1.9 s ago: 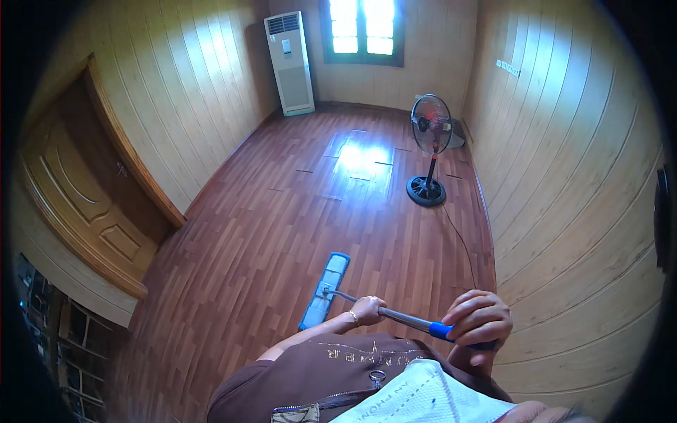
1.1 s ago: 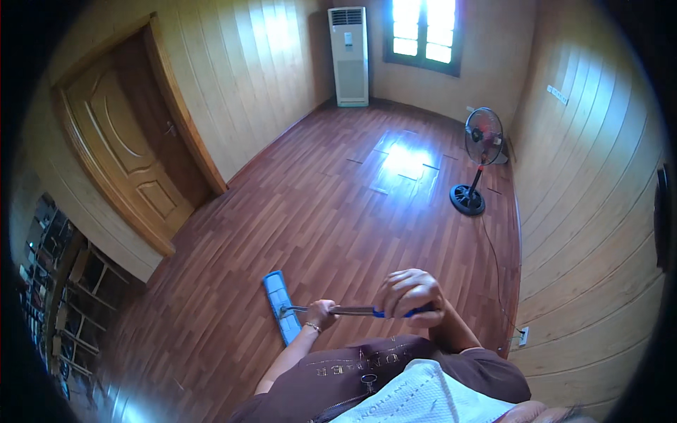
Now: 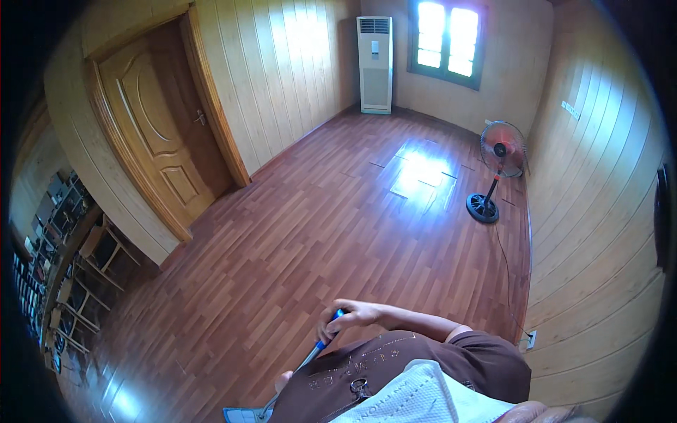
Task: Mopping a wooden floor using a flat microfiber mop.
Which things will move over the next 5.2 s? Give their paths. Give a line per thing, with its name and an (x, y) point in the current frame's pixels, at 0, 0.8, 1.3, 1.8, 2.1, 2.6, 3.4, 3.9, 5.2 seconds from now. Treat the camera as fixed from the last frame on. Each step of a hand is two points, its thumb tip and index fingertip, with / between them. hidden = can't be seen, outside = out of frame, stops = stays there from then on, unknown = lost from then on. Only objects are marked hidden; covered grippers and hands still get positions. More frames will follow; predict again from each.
blue flat mop with metal handle: (297, 370) (399, 323) (391, 323) (322, 334) (306, 347) (366, 342) (504, 369) (470, 350) (326, 394)
left hand: (303, 366)/(297, 369) (404, 332)/(402, 327) (397, 329)/(394, 326) (328, 332)/(321, 338) (310, 342)/(302, 350) (362, 338)/(354, 339) (480, 371)/(483, 369) (452, 350)/(453, 348) (314, 385)/(309, 390)
right hand: (329, 331)/(332, 338) (494, 364)/(486, 344) (488, 370)/(473, 348) (416, 354)/(390, 355) (373, 349)/(367, 348) (451, 373)/(435, 370) (566, 413)/(564, 411) (542, 407)/(542, 397) (397, 396)/(389, 395)

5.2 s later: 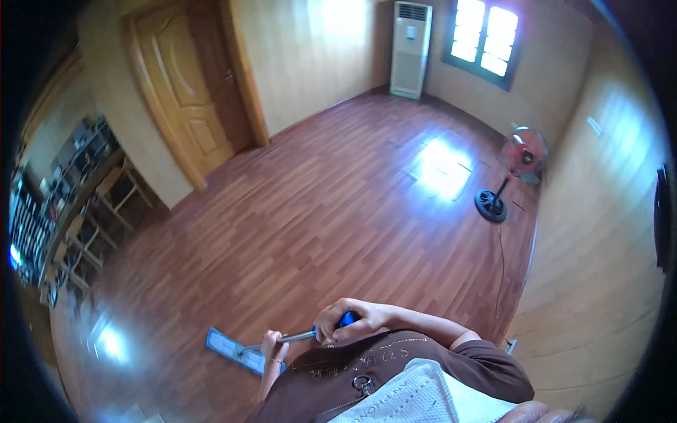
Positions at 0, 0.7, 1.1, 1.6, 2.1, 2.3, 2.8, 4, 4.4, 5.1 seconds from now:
blue flat mop with metal handle: (288, 338) (370, 282) (418, 286) (425, 290) (423, 294) (426, 290) (429, 288) (392, 252) (379, 252) (344, 283)
left hand: (286, 336)/(280, 340) (374, 302)/(373, 300) (413, 324)/(409, 314) (415, 332)/(417, 314) (409, 336)/(410, 320) (411, 331)/(412, 316) (417, 328)/(413, 315) (383, 278)/(376, 268) (363, 270)/(357, 262) (281, 352)/(282, 297)
right hand: (338, 341)/(333, 340) (398, 373)/(388, 361) (486, 396)/(522, 372) outside/(534, 419) (512, 421)/(534, 410) (512, 417)/(537, 403) outside/(542, 412) (477, 383)/(497, 360) (398, 295)/(403, 257) (333, 309)/(335, 303)

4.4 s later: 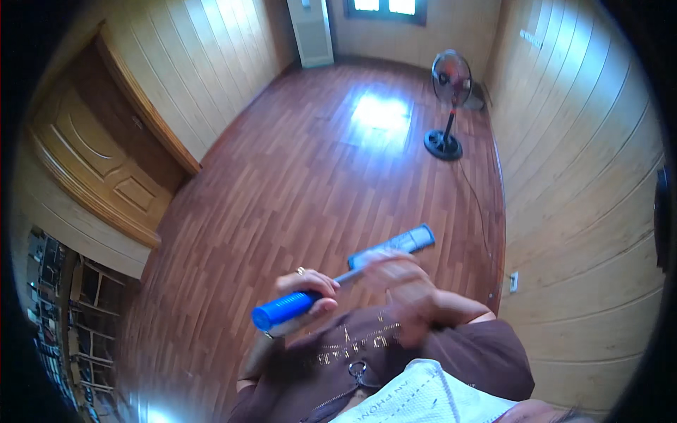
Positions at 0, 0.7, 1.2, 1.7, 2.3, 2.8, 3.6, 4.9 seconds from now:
blue flat mop with metal handle: (345, 277) (324, 311) (313, 320) (369, 216) (431, 215) (404, 242) (318, 364) (373, 207)
left hand: (337, 307)/(326, 297) outside/(274, 406) (388, 416)/(359, 407) (390, 285)/(375, 271) (416, 235)/(406, 226) (408, 283)/(395, 272) (425, 406)/(394, 408) (341, 238)/(337, 228)
right hand: (385, 326)/(375, 294) (326, 323)/(326, 317) (315, 335)/(310, 328) (355, 236)/(355, 233) (411, 227)/(421, 230) (384, 257)/(389, 256) (324, 372)/(320, 358) (375, 218)/(382, 215)

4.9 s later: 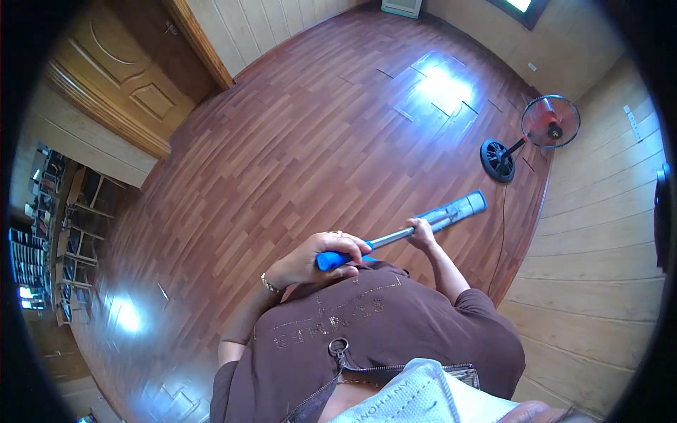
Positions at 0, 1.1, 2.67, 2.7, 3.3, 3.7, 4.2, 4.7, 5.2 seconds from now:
blue flat mop with metal handle: (405, 233) (323, 203) (260, 284) (257, 294) (279, 364) (260, 357) (227, 293) (314, 236) (339, 203)
left hand: (357, 276)/(358, 262) (378, 278)/(350, 274) (271, 263)/(271, 276) (268, 270)/(268, 284) (283, 348)/(288, 354) (268, 338)/(274, 346) (246, 277)/(241, 287) (343, 227)/(340, 228) (368, 207)/(367, 202)
right hand: (401, 231)/(408, 232) (320, 218)/(325, 209) (327, 278)/(312, 266) (321, 286)/(307, 276) (291, 338)/(287, 335) (258, 336)/(259, 334) (259, 302)/(259, 298) (379, 342)/(386, 311) (399, 309)/(410, 275)

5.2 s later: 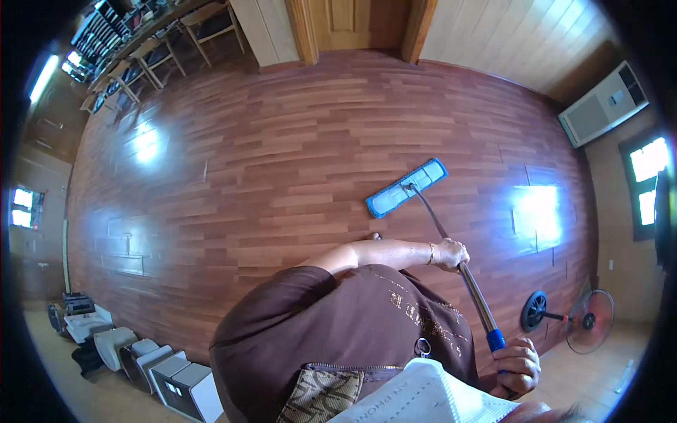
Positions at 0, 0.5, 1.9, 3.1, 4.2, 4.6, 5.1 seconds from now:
blue flat mop with metal handle: (461, 266) (389, 176) (302, 125) (408, 244) (402, 120) (415, 127) (455, 203)
left hand: (457, 271)/(459, 266) (394, 182)/(381, 181) (312, 140)/(303, 140) (392, 274)/(399, 268) (402, 135)/(398, 132) (410, 144)/(402, 139) (431, 227)/(433, 225)
right hand: (487, 395)/(501, 377) (459, 244)/(464, 226) (330, 133)/(334, 134) (306, 266)/(355, 299) (406, 142)/(414, 138) (450, 150)/(453, 146) (473, 233)/(470, 250)

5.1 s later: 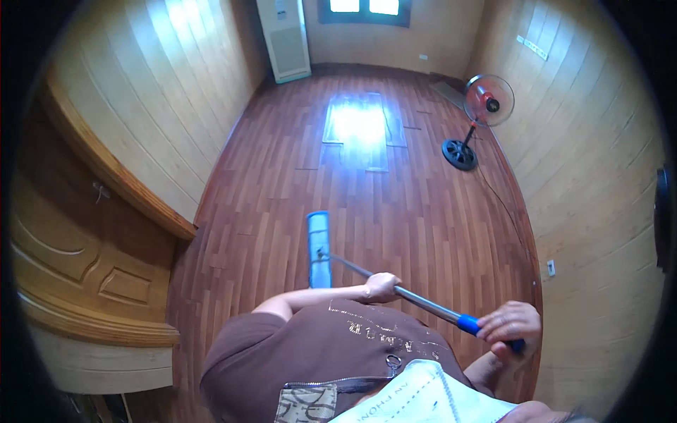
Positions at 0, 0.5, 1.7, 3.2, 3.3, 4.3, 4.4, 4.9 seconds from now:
blue flat mop with metal handle: (400, 291) (442, 308) (286, 243) (303, 208) (321, 198) (348, 163) (335, 158) (279, 157)
left hand: (398, 295)/(395, 291) (435, 314)/(437, 312) (298, 246)/(292, 248) (322, 219)/(316, 225) (340, 213)/(333, 216) (358, 186)/(356, 186) (346, 179)/(345, 178) (292, 174)/(290, 172)
right hand: (489, 352)/(490, 341) (458, 419)/(479, 400) (335, 270)/(336, 265) (357, 226)/(348, 213) (379, 224)/(367, 208) (401, 157)/(402, 148) (383, 142)/(389, 138) (309, 149)/(310, 142)

